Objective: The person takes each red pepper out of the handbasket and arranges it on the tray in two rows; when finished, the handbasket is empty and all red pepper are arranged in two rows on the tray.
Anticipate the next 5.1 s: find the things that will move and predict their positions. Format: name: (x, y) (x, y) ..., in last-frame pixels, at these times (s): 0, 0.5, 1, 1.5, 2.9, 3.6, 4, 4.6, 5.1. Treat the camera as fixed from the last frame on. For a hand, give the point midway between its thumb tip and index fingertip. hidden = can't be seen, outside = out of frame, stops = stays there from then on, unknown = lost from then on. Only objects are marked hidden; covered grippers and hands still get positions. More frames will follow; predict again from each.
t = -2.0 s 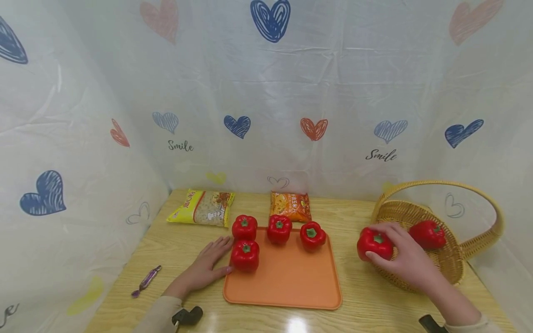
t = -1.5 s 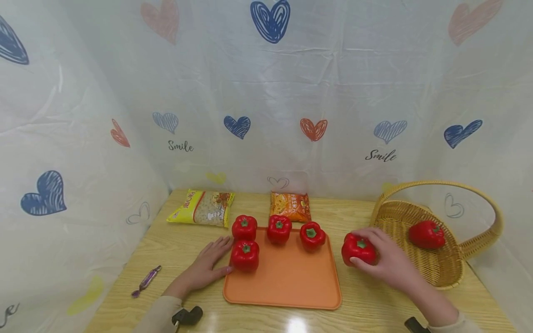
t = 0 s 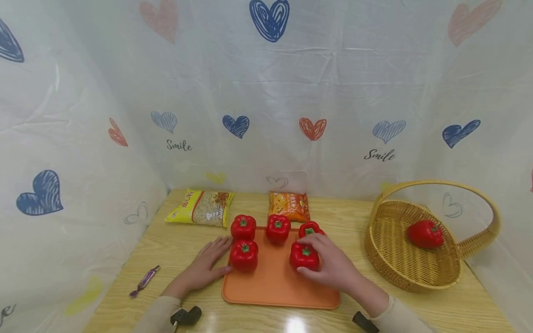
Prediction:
red bell pepper: (305, 257) (292, 256) (284, 256) (280, 256) hidden (276, 258) stops
right hand: (296, 260) (283, 259) (275, 260) (271, 259) unknown

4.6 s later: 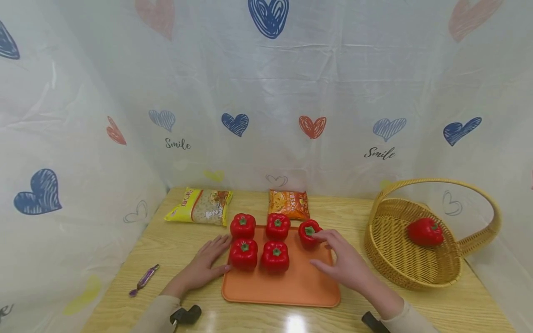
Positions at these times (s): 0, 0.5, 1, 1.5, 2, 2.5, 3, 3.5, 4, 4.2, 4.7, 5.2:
right hand: (309, 252) (334, 246) (364, 239) (388, 234) (404, 229) (420, 225) (428, 225) (425, 227) (421, 229) (419, 228) (413, 231) (411, 233)

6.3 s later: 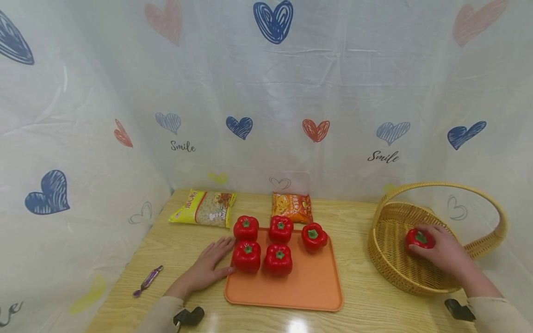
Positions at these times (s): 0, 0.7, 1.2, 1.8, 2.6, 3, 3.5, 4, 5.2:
red bell pepper: (420, 240) (420, 241) (416, 242) (407, 244) (389, 248) (377, 252) (364, 256) (350, 260) (322, 264)
right hand: (412, 239) (412, 241) (407, 241) (397, 243) (378, 248) (366, 252) (355, 258) (341, 263) (314, 267)

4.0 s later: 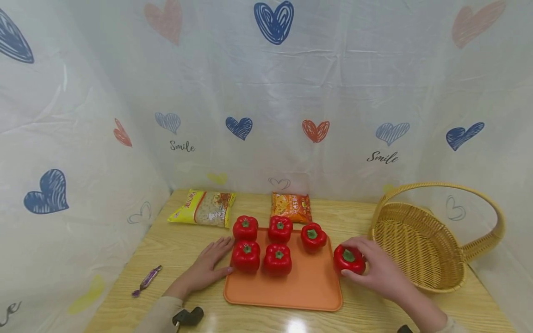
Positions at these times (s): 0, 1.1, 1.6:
red bell pepper: (349, 260) (322, 264) hidden
right hand: (340, 263) (313, 267) unknown

